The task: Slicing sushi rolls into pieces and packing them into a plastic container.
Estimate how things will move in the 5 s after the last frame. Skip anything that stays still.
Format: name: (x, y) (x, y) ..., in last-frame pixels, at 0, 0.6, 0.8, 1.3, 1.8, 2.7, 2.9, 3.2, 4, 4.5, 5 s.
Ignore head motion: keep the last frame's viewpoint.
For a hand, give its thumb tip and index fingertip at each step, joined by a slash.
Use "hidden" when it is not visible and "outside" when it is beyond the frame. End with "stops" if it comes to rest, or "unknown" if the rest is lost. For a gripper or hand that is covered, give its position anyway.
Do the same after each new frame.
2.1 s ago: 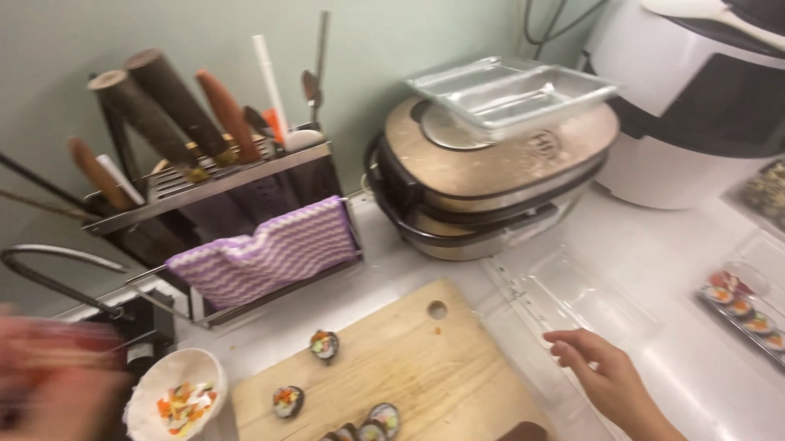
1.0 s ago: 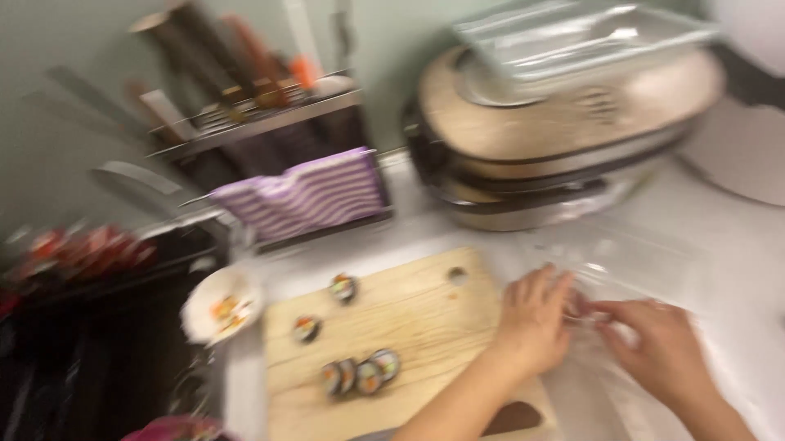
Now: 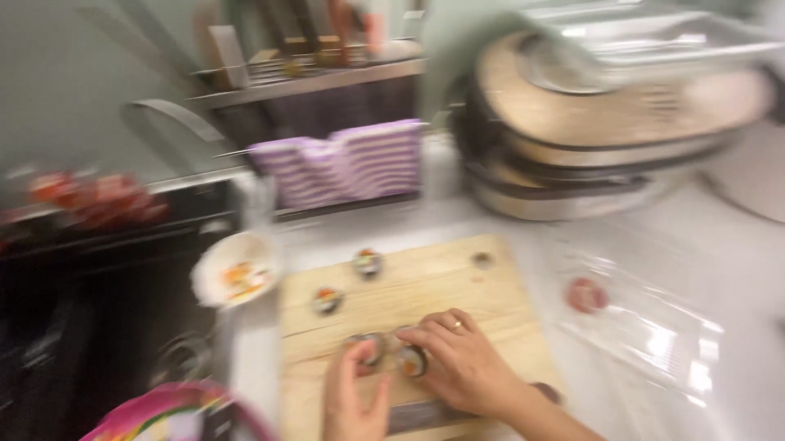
sushi slice: (411, 360) (664, 356) (662, 371) stops
sushi slice: (413, 341) (413, 341) (413, 341) (413, 341) (413, 341) (649, 360) (646, 361) (637, 363) stops
sushi slice: (377, 350) (377, 350) (377, 350) (377, 350) (377, 350) (377, 350) (377, 350) (377, 350) (377, 350) (489, 359) (624, 347)
left hand: (387, 377)/(375, 348) (674, 386)/(666, 348) (676, 381)/(652, 342) (657, 382)/(647, 343) (399, 373)/(399, 357) (656, 356)/(638, 341) (661, 352)/(640, 340) (651, 355)/(634, 343) (368, 391)/(349, 372) (471, 381)/(444, 347) (628, 324)/(593, 318)
right hand: (418, 366)/(406, 335) (671, 372)/(692, 339) (690, 373)/(691, 338) (687, 350)/(672, 329) (443, 348)/(419, 313) (668, 381)/(685, 342) (666, 380)/(668, 344) (660, 378)/(659, 349) (395, 354)/(372, 315) (503, 377)/(505, 323) (641, 368)/(660, 326)

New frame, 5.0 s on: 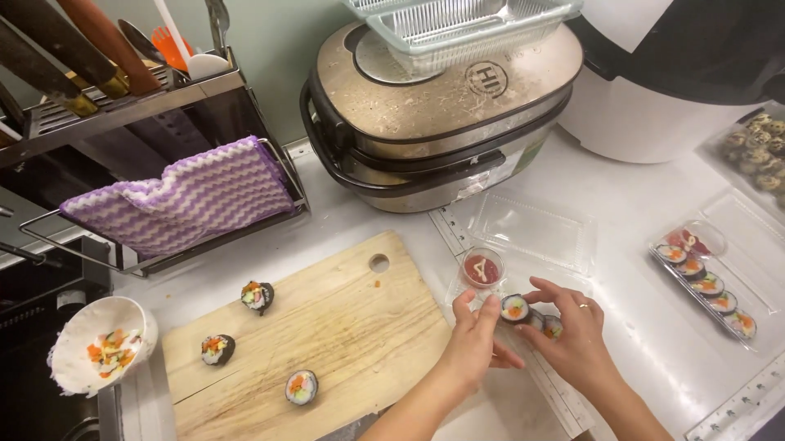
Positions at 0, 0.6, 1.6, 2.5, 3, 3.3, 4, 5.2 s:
sushi slice: (302, 387) (302, 387) (295, 380) (495, 306) stops
sushi end piece: (256, 295) (256, 295) (256, 295) (256, 295) (256, 295) (262, 287) (418, 333) (468, 298)
left hand: (493, 295)/(475, 292) (499, 299)/(472, 288) (280, 404)/(264, 380) (485, 317)/(472, 285) (328, 294)/(324, 266) (268, 294)/(241, 280) (412, 361)/(394, 332) (457, 287)/(455, 295)
right hand: (522, 328)/(531, 284) (518, 324)/(515, 286) (304, 402)/(292, 353) (499, 320)/(502, 287) (499, 309)/(506, 285) (505, 295)/(510, 281) (429, 355)/(427, 329) (485, 309)/(481, 298)

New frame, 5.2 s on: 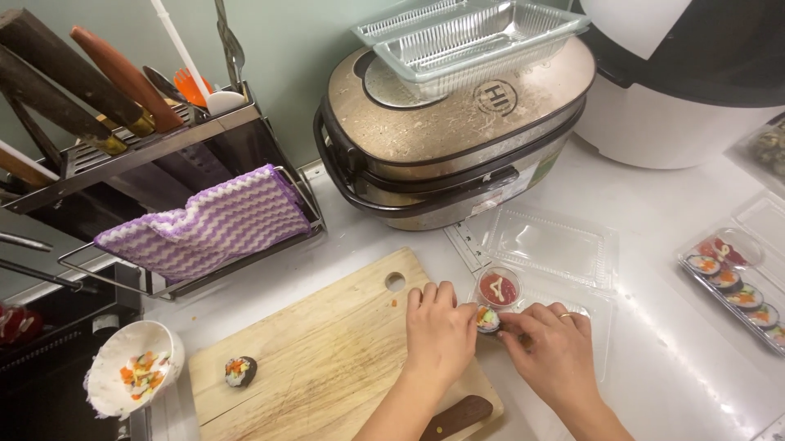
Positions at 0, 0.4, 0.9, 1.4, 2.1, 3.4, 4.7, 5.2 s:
small cup of red sauce: (498, 288) (498, 288) (498, 288) (533, 300) (671, 308) (687, 292) stops
sushi slice: (576, 352) (576, 352) (576, 352) (586, 383) (742, 411) hidden (742, 403) (742, 403)
sushi slice: (554, 342) (554, 342) (554, 342) (565, 369) (718, 388) hidden (719, 382) (719, 382)
sushi slice: (534, 333) (534, 333) (534, 333) (543, 355) (691, 367) hidden (697, 359) (697, 359)
sushi slice: (513, 325) (513, 325) (513, 325) (527, 339) (670, 348) hidden hidden (680, 345)
sushi end piece: (487, 320) (482, 319) (493, 317) (513, 316) (651, 323) hidden (660, 314) (660, 314)
clear plastic clamshell container: (546, 288) (546, 288) (546, 288) (584, 320) (718, 341) hidden (725, 334) (725, 334)
clear container with sushi and sauce: (740, 279) (740, 279) (740, 279) (767, 276) (756, 286) (774, 276) stops
empty clear plastic clamshell container: hidden hidden hidden hidden hidden (447, 36) hidden (556, 308)
stack of clear plastic containers: (472, 39) (472, 39) (472, 39) (472, 39) (472, 39) (472, 39) (490, 39) (497, 35)
left hand: (475, 310)/(473, 318) (466, 313)/(470, 302) (470, 316)/(474, 297) (492, 309)/(501, 293) (613, 310)/(619, 300) (471, 269)/(470, 229) (480, 136)/(498, 92) (455, 139)/(484, 113)
right hand: (505, 332)/(500, 321) (498, 328)/(504, 325) (707, 324)/(720, 302) (781, 320)/(766, 314) (763, 339)/(759, 328) (508, 41)/(497, 58) unknown

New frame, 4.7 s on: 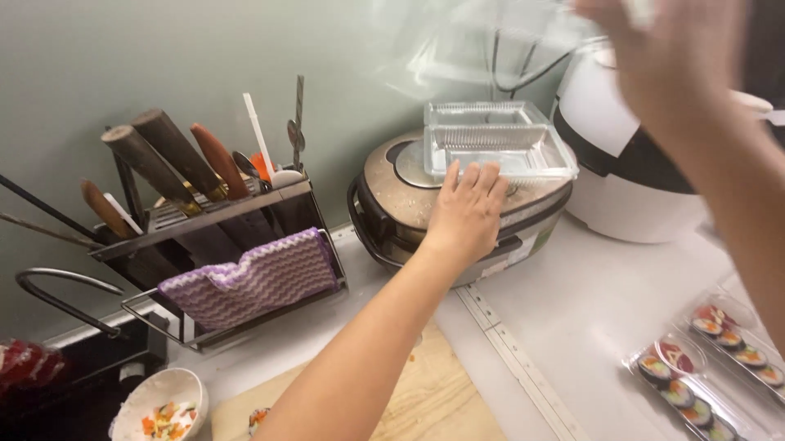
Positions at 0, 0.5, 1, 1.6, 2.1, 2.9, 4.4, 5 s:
empty clear plastic clamshell container: hidden (560, 368) (483, 375) stops
stack of clear plastic containers: (493, 142) (498, 140) (475, 142) stops
left hand: (488, 213)/(501, 180) (469, 214)/(491, 195) (375, 340)/(375, 295) outside outside outside outside/(338, 401) (281, 419)/(248, 386)

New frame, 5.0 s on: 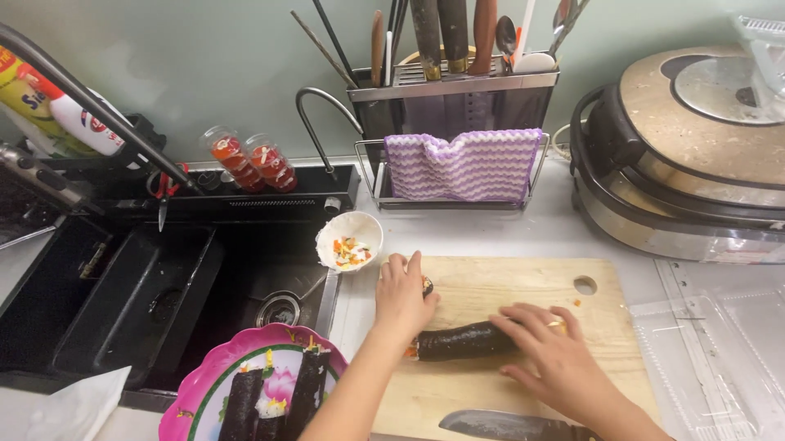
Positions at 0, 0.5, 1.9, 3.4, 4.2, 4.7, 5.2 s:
sushi end piece: (424, 287) (572, 276) stops
kitchen knife with wooden handle: (540, 429) (540, 429) (540, 429) hidden (562, 361) (568, 376) (551, 349)
left hand: (437, 293)/(419, 254) (337, 307)/(325, 287) (355, 323)/(340, 288) (524, 360)/(510, 303) (523, 334)/(524, 307) (539, 342)/(528, 293) (526, 331)/(524, 312)
right hand: (503, 369)/(494, 318) (493, 349)/(479, 310) (506, 349)/(501, 298) unknown

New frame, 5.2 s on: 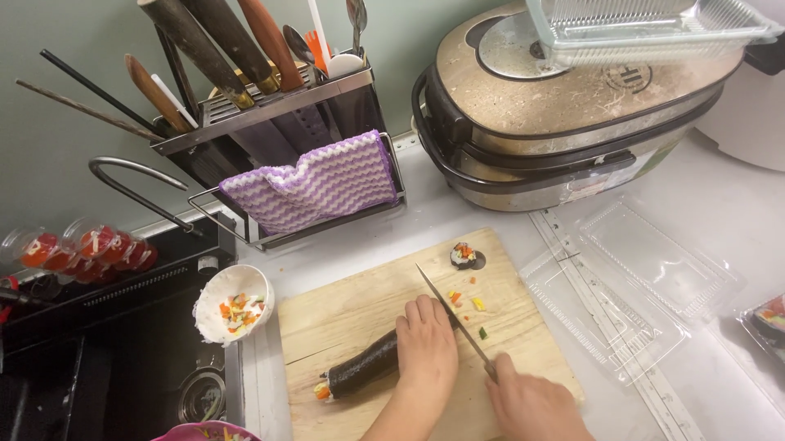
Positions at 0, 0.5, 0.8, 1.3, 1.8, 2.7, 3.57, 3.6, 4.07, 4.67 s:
long seaweed sushi roll: (388, 355) (391, 351) (376, 351) (366, 362) (375, 348) (370, 344) (369, 346) (368, 347) (367, 348) (353, 324)
kitchen knife with wooden handle: (466, 334) (475, 333) (480, 332) (487, 345) (491, 338) (445, 326) (433, 317) (433, 318) (447, 335) (488, 348)
left hand: (436, 330)/(430, 310) (430, 353)/(412, 299) (413, 312)/(376, 296) (352, 357)/(393, 352) (389, 364)/(375, 320) (410, 331)/(407, 298) (416, 329)/(410, 305) (415, 329)/(409, 305) (406, 327)/(404, 294) (410, 303)/(373, 263)

